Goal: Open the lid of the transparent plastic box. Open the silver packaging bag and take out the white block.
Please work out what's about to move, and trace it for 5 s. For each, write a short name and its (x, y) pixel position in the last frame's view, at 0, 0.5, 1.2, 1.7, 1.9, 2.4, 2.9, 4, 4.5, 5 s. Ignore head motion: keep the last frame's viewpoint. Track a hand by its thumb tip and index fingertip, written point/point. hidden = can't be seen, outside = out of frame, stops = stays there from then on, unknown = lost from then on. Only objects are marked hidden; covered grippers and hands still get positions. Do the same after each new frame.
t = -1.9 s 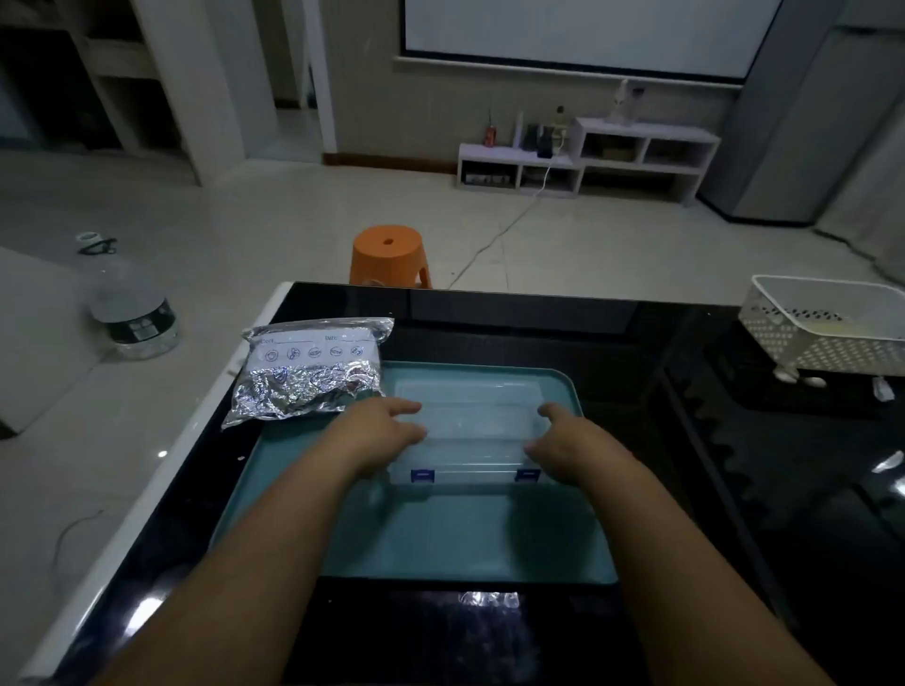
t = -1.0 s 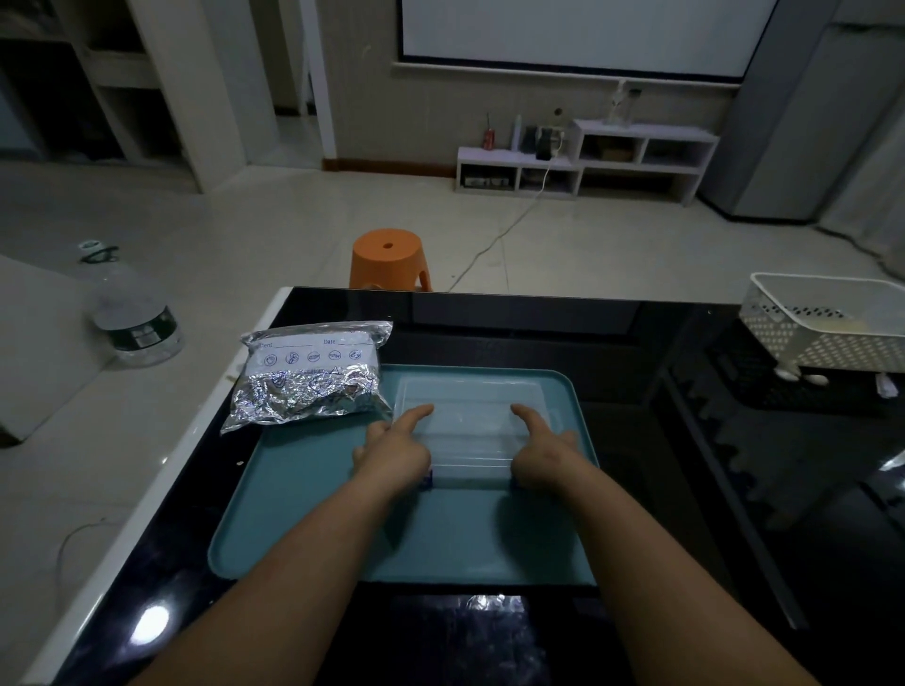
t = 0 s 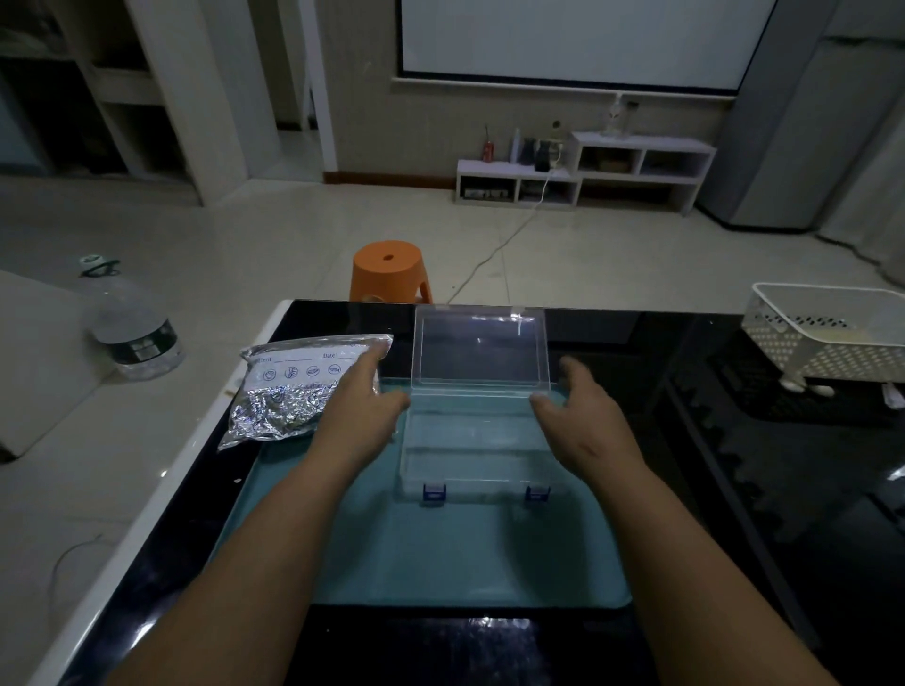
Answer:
silver foil packaging bag: (304, 388) (309, 386) (367, 392) (353, 391) (346, 351) (442, 372) (449, 383) (527, 400) (428, 378) (442, 366)
left hand: (400, 392)/(387, 333) (342, 440)/(357, 368) (322, 377)/(282, 354) (338, 404)/(309, 393) (333, 367)/(296, 351) (398, 401)/(378, 352) (371, 336)/(384, 332) (449, 368)/(456, 367) (331, 328)/(337, 322) (345, 332)/(351, 323)
right hand: (533, 389)/(560, 352) (486, 461)/(495, 471) (505, 447)/(511, 448) (485, 435)/(484, 436) (484, 417)/(482, 419) (498, 363)/(496, 357) (517, 363)/(533, 341) (466, 352)/(462, 351) (543, 336)/(536, 338) (516, 360)/(486, 386)

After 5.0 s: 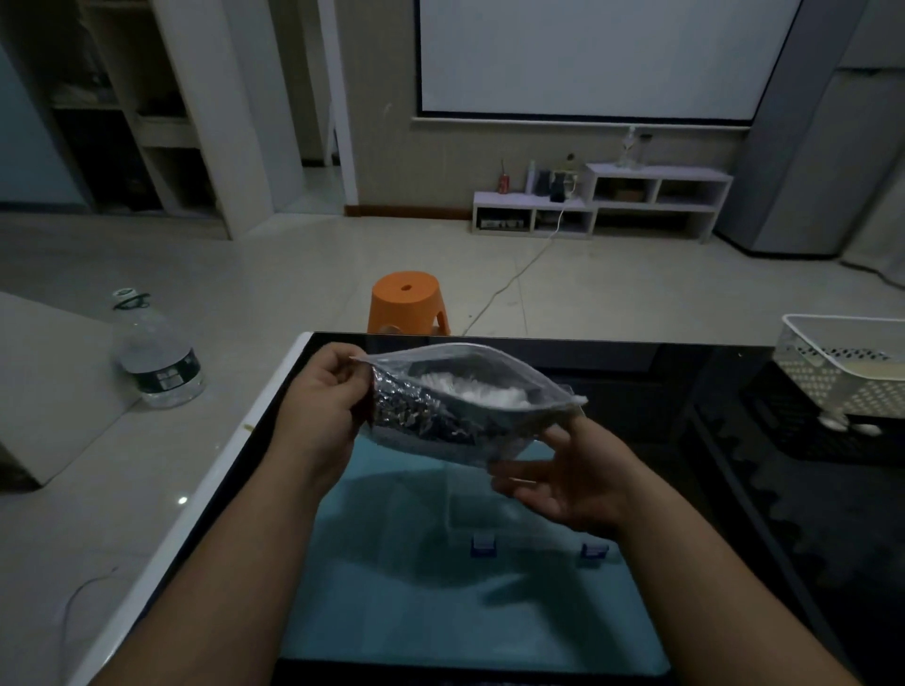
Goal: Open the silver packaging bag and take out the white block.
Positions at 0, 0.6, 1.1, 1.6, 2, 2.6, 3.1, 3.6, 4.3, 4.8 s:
silver foil packaging bag: (464, 407) (416, 414) (364, 421) (375, 430) (380, 433) (379, 413) (386, 422) (388, 415) (384, 398) (377, 398)
stack of white square pads: hidden hidden hidden (302, 525) (290, 529) (304, 514) (303, 518) (315, 514) (340, 506) (308, 534)
left hand: (365, 370)/(371, 362) (337, 371)/(352, 391) (312, 374)/(319, 377) (336, 388)/(339, 380) (335, 371)/(348, 385) (335, 379)/(344, 382) (354, 404)/(354, 389) (348, 391)/(353, 399) (327, 392)/(337, 410) (326, 411)/(306, 404)
right hand: (539, 399)/(507, 425) (485, 450)/(488, 386) (416, 426)/(451, 377) (426, 408)/(428, 399) (410, 404)/(434, 375) (420, 393)/(430, 380) (437, 386)/(430, 412) (431, 395)/(430, 414) (431, 417)/(446, 410) (446, 413)/(457, 400)

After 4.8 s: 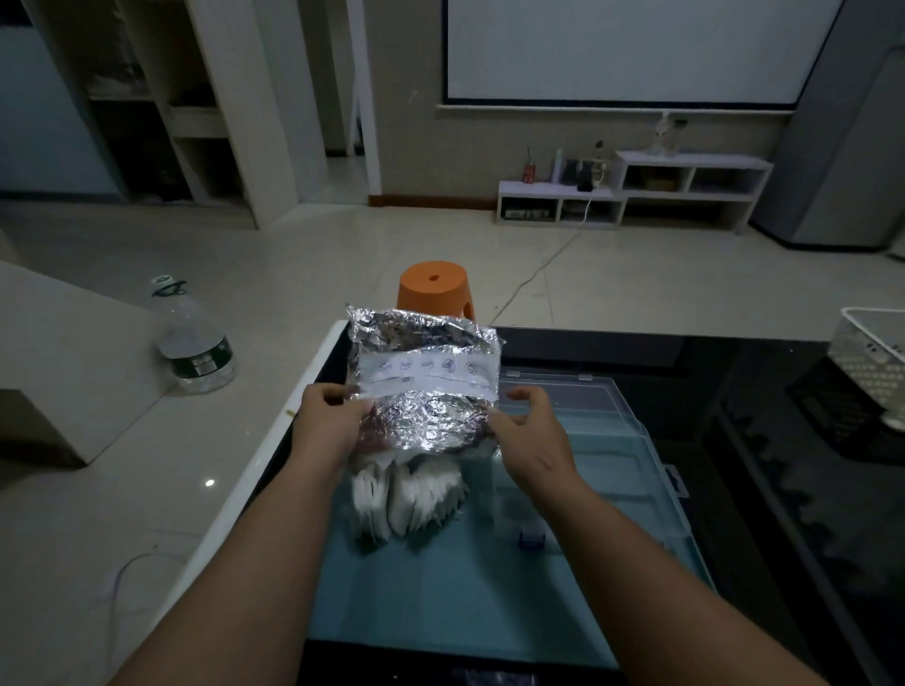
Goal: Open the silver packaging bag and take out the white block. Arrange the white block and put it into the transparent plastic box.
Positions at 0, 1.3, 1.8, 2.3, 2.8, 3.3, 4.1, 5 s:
stack of white square pads: (372, 502) (368, 524) (368, 524) (369, 518) (394, 460) (427, 426) (460, 406) (440, 416)
left hand: (371, 399)/(351, 391) (391, 500)/(363, 442) (375, 498)/(360, 458) (369, 493)/(363, 466) (375, 435)/(364, 427) (376, 407)/(371, 393) (434, 412)/(426, 384) (431, 407)/(412, 383)
right hand: (495, 403)/(505, 390) (418, 479)/(415, 475) (414, 489)/(410, 473) (406, 490)/(412, 482) (424, 454)/(434, 458) (484, 425)/(472, 416) (484, 419)/(492, 403) (469, 469)/(473, 452)

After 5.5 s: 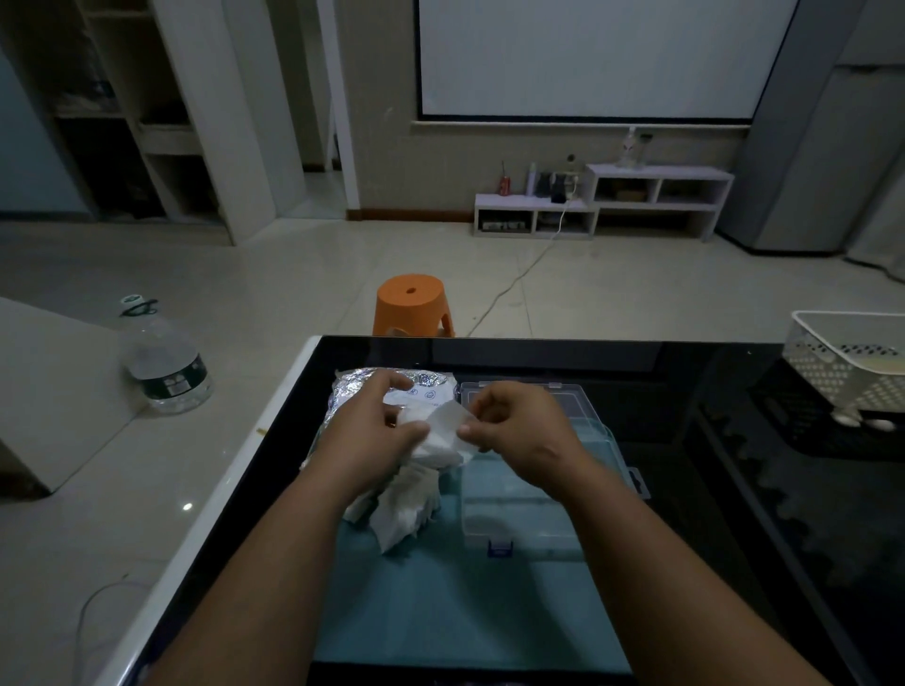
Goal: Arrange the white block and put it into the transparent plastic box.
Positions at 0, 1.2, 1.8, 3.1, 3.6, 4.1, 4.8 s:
stack of white square pads: (438, 431) (444, 412) (439, 428) (459, 438) (445, 437) (484, 428) (484, 451)
left hand: (426, 423)/(417, 384) (412, 366)/(451, 391) (460, 410)/(446, 388) (481, 451)/(491, 409) (448, 423)/(457, 414) (478, 424)/(460, 404) (477, 452)/(469, 442)
right hand: (458, 426)/(464, 420) (453, 418)/(481, 421) (454, 435)/(470, 374) (445, 481)/(447, 355) (498, 445)/(492, 370) (497, 437)/(510, 414) (496, 453)/(492, 453)

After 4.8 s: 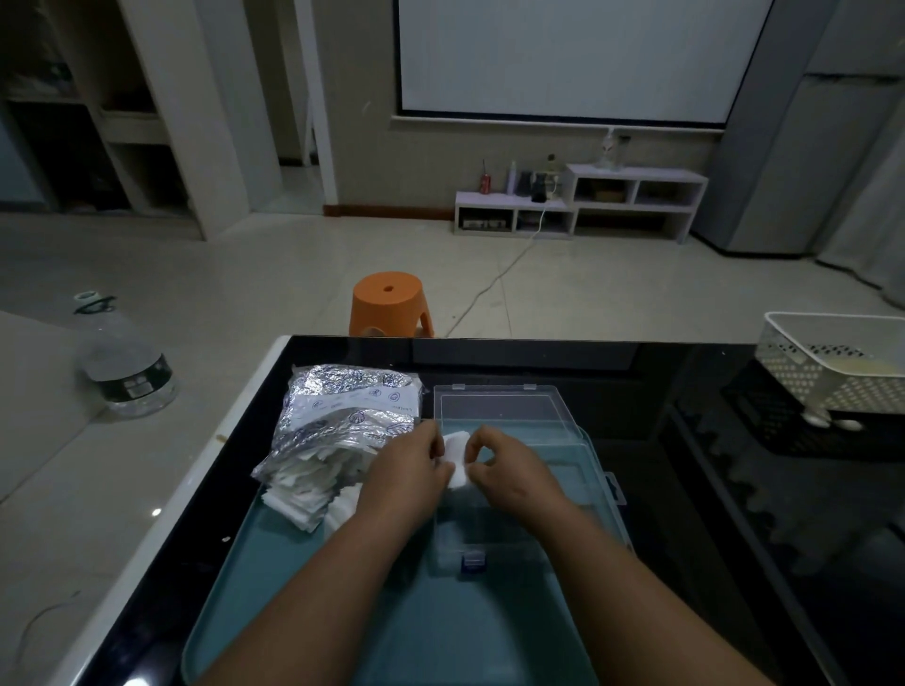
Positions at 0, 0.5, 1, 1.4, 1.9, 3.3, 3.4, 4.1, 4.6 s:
stack of white square pads: (344, 511) (344, 511) (344, 511) (344, 511) (344, 511) (313, 560) (314, 560) (313, 554) (354, 470)
left hand: (450, 459)/(441, 448) (450, 462)/(450, 451) (444, 468)/(450, 457) (440, 454)/(450, 444) (387, 429)/(409, 426) (316, 541)/(353, 506) (323, 538)/(351, 504) (333, 538)/(333, 501) (378, 443)/(357, 423)
right hand: (469, 459)/(465, 459) (462, 461)/(456, 453) (474, 466)/(463, 459) (478, 456)/(469, 443) (463, 442)/(441, 434) (379, 511)/(379, 487) (375, 509)/(378, 492) (364, 511)/(362, 500) (395, 440)/(410, 421)

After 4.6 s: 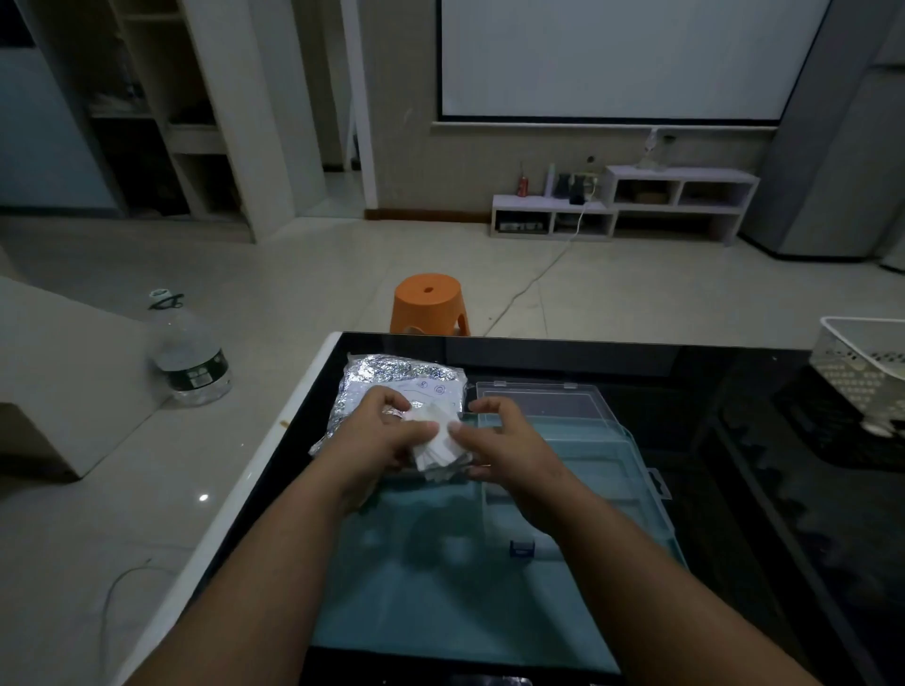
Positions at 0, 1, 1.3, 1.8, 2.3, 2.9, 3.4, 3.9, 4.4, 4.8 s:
stack of white square pads: (438, 440) (484, 419) (496, 430) (511, 434) (516, 452) (522, 448) (502, 426) (509, 425) (522, 438) (531, 438)
left hand: (433, 430)/(413, 412) (476, 411)/(476, 392) (497, 432)/(486, 387) (514, 440)/(514, 389) (514, 446)/(510, 391) (518, 451)/(534, 414) (490, 422)/(471, 381) (503, 412)/(482, 380) (509, 442)/(490, 395) (523, 436)/(512, 412)
right hand: (450, 427)/(463, 411) (497, 407)/(523, 423) (478, 476)/(485, 362) (476, 473)/(484, 367) (470, 505)/(473, 364) (480, 484)/(475, 368) (510, 412)/(507, 412) (502, 423)/(501, 435) (480, 487)/(487, 371) (487, 478)/(492, 369)

